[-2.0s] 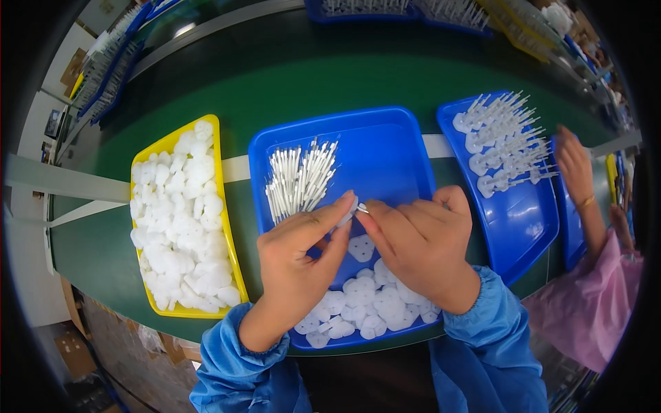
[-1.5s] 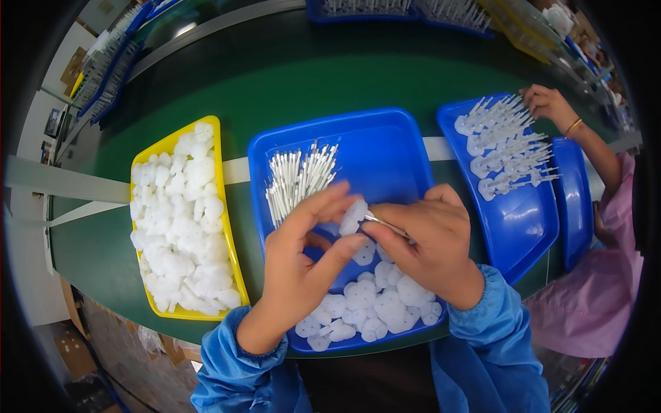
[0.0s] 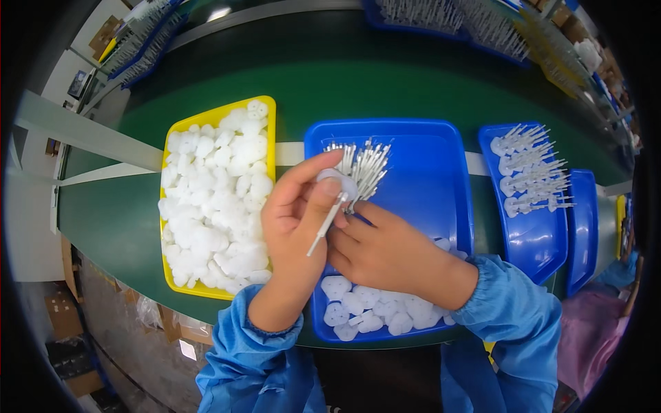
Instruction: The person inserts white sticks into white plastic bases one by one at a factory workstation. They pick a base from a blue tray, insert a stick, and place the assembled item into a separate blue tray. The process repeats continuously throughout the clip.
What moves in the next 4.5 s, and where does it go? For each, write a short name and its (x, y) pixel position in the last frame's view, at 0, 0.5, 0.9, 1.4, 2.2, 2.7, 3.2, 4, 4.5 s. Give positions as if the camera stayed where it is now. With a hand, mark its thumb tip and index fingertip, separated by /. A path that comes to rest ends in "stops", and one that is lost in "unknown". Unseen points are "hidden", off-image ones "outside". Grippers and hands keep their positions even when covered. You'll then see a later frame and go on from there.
white round plastic base: (337, 186) (377, 205) (376, 201) (389, 209) (392, 219) (389, 213) (388, 212) (390, 214) (396, 219)
white stick with wire tips: (325, 226) (392, 244) (397, 232) (401, 239) (406, 241) hidden hidden hidden hidden
left hand: (333, 182)/(334, 153) (377, 218)/(385, 181) (373, 215)/(380, 183) (379, 223)/(396, 194) (382, 234)/(397, 201) (390, 235)/(391, 190) (394, 235)/(391, 184) (389, 234)/(394, 186) (391, 237)/(401, 192)
right hand: (349, 254)/(350, 246) (410, 229)/(411, 220) (411, 230)/(411, 216) (404, 229)/(409, 222) (401, 227)/(405, 218) (412, 239)/(405, 214) (419, 234)/(405, 213) (417, 240)/(403, 218) (423, 232)/(408, 211)

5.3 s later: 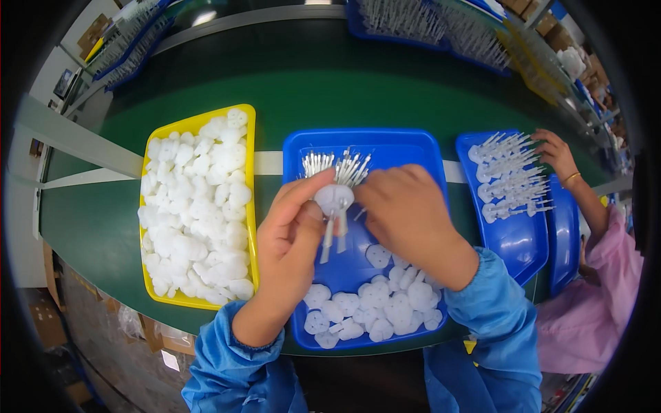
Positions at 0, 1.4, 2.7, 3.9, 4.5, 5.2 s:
white round plastic base: (335, 198) (365, 225) (368, 233) (399, 225) (394, 229) (517, 219)
white stick with wire tips: (327, 237) (374, 255) hidden hidden hidden hidden
white stick with wire tips: (342, 229) (380, 252) hidden hidden hidden hidden
left hand: (328, 212)/(329, 174) (350, 241)/(370, 211) (366, 252)/(373, 209) (365, 253)/(385, 214) (382, 224)/(383, 218) (337, 261)/(345, 243)
right hand: (369, 208)/(362, 199) (378, 237)/(385, 228) (394, 251)/(380, 227) (412, 233)/(413, 224) (397, 231)/(399, 225) (519, 229)/(521, 231)

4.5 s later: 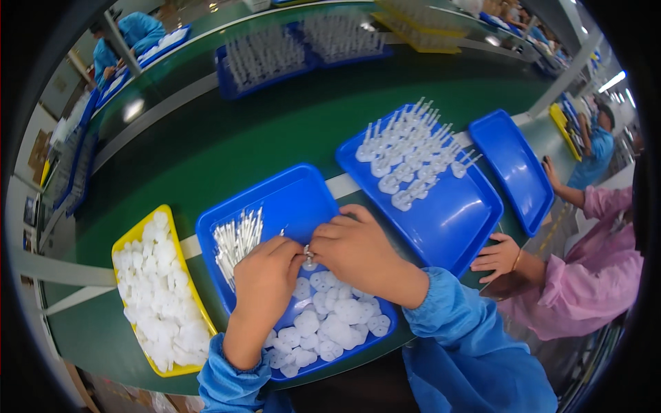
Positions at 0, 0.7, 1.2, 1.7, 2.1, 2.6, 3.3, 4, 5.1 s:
white round plastic base: (309, 259) (446, 189) (448, 179) stops
white round plastic base: (302, 288) (302, 288) (289, 292) (281, 285) (257, 264) (257, 261) (258, 267) (257, 271) (268, 275)
white stick with wire tips: (282, 233) (282, 233) (282, 233) (272, 245) (285, 265) (293, 270) (284, 278) (286, 276) (281, 270)
left hand: (300, 259)/(298, 254) (276, 302)/(275, 286) (296, 302)/(291, 279) (281, 296)/(276, 271) (271, 275)/(264, 243) (261, 277)/(265, 257) (272, 282)/(270, 271) (271, 281)/(257, 252) (276, 284)/(270, 257)
right hand: (318, 258)/(317, 252) (456, 196)/(458, 197) (409, 230)/(408, 219) (294, 248)/(281, 240) (289, 268)/(285, 255) (295, 274)/(289, 266) (290, 279)/(284, 269) (290, 280)/(287, 270) (288, 276)/(291, 270)

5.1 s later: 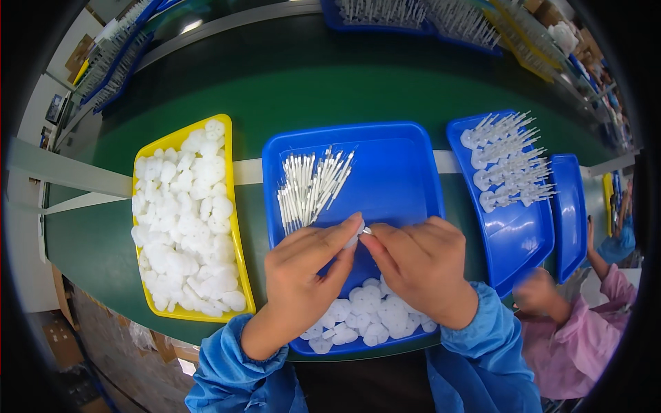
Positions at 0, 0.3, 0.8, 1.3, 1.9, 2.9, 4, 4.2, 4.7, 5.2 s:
white round plastic base: (354, 234) (356, 239) (357, 243) (363, 247) (319, 235) (338, 224) (354, 240) (355, 233) (357, 238) (360, 237)
white stick with wire tips: (369, 232) (390, 245) hidden hidden (314, 268) (362, 256) (372, 262) (371, 261) (370, 259) (368, 256)
white stick with wire tips: hidden hidden hidden hidden hidden (379, 240) (365, 236) (389, 243) (378, 248) (367, 253)
left hand: (347, 245)/(360, 214) (352, 251)/(360, 216) (366, 259)/(360, 217) (370, 265)/(368, 222) (315, 225)/(325, 201) (338, 237)/(339, 204) (345, 252)/(356, 220) (359, 252)/(356, 211) (359, 260)/(355, 217) (357, 256)/(364, 222)
right hand: (368, 240)/(375, 235) (365, 244)/(373, 235) (386, 258)/(371, 242) (390, 260)/(372, 245) (351, 195)/(346, 190) (374, 246)/(375, 230) (364, 245)/(368, 235) (368, 245)/(373, 234) (385, 253)/(369, 233) (399, 256)/(387, 239)

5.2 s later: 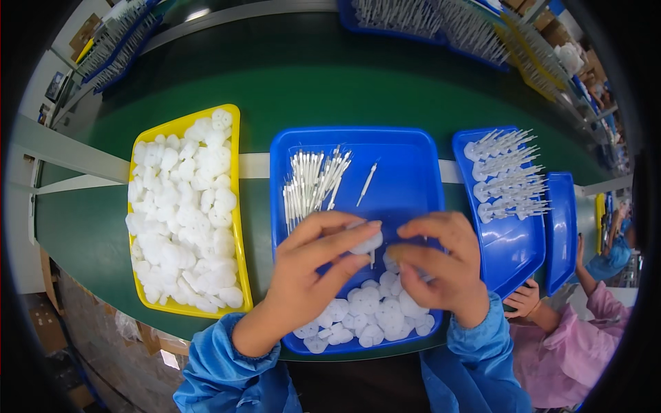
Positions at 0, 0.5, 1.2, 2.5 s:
white round plastic base: (365, 239) (353, 236) (346, 230) (361, 241)
white stick with wire tips: (372, 258) (340, 263) (358, 267) (373, 273)
white stick with wire tips: (370, 254) (359, 258) (371, 261) (379, 266)
white stick with wire tips: (367, 184) (406, 201) (387, 248) (375, 240)
left hand: (359, 257)/(370, 224) (337, 235)/(355, 210) (342, 250)/(352, 205) (347, 257)/(364, 226)
right hand: (400, 260)/(392, 242) (394, 207)/(400, 193) (381, 255)/(383, 241) (370, 248)/(376, 242)

